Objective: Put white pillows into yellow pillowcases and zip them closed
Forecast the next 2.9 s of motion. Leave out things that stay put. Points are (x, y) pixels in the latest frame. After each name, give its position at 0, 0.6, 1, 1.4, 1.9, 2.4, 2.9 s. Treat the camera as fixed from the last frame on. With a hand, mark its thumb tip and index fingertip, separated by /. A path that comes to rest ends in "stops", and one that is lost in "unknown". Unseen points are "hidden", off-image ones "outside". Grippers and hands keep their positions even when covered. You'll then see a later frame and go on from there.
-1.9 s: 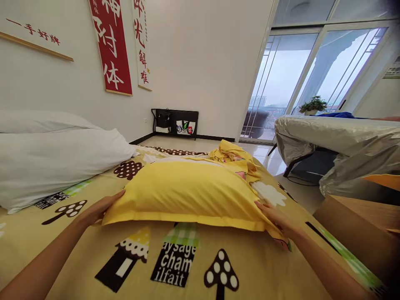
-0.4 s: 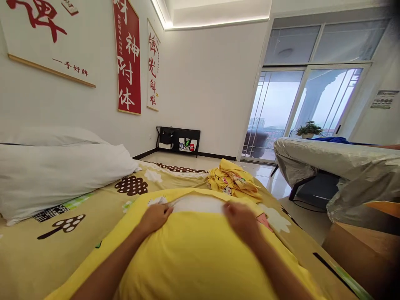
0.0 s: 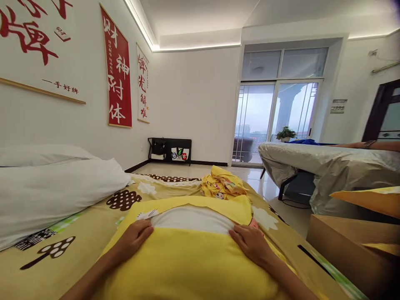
white pillow in yellow pillowcase: (188, 257) (191, 267) (178, 270) (188, 270) (192, 255) (190, 260) (191, 260)
left hand: (154, 224)/(146, 235) (163, 222)/(152, 230) (229, 257)/(221, 244) (240, 243)/(240, 240) (245, 230)/(245, 223) (246, 224)/(247, 215) (247, 229)/(245, 216)
right hand: (230, 229)/(237, 240) (230, 232)/(237, 239) (241, 224)/(239, 219) (253, 216)/(249, 211) (256, 219)/(251, 217) (259, 217)/(253, 210) (257, 216)/(251, 210)

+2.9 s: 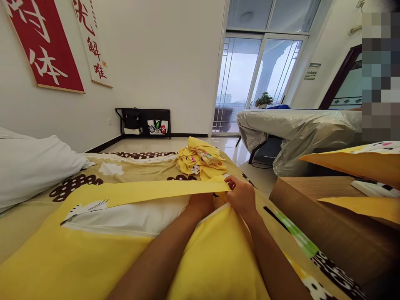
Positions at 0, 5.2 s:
white pillow in yellow pillowcase: (153, 252) (126, 257)
left hand: (218, 204)/(217, 189) (85, 181)/(85, 189)
right hand: (229, 191)/(223, 184) (254, 190)/(231, 188)

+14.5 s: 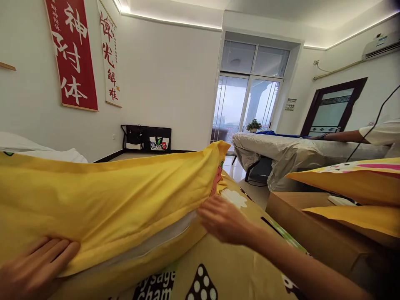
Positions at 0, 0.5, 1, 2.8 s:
white pillow in yellow pillowcase: (106, 225) (118, 218) (151, 208) (147, 219)
right hand: (209, 200)/(206, 201) (205, 242)/(202, 235) (209, 250)/(209, 244) (242, 228)/(237, 234)

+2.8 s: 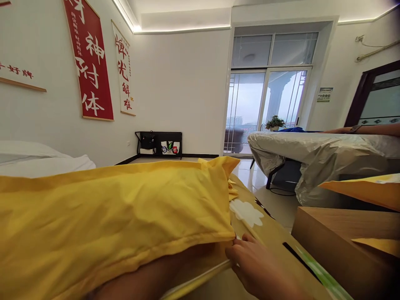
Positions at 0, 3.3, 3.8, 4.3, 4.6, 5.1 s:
white pillow in yellow pillowcase: (119, 238) (149, 256) (155, 258) (155, 270) (159, 272) (163, 268)
right hand: (242, 263)/(234, 272) (207, 206)/(211, 205) (210, 231)/(213, 239) unknown

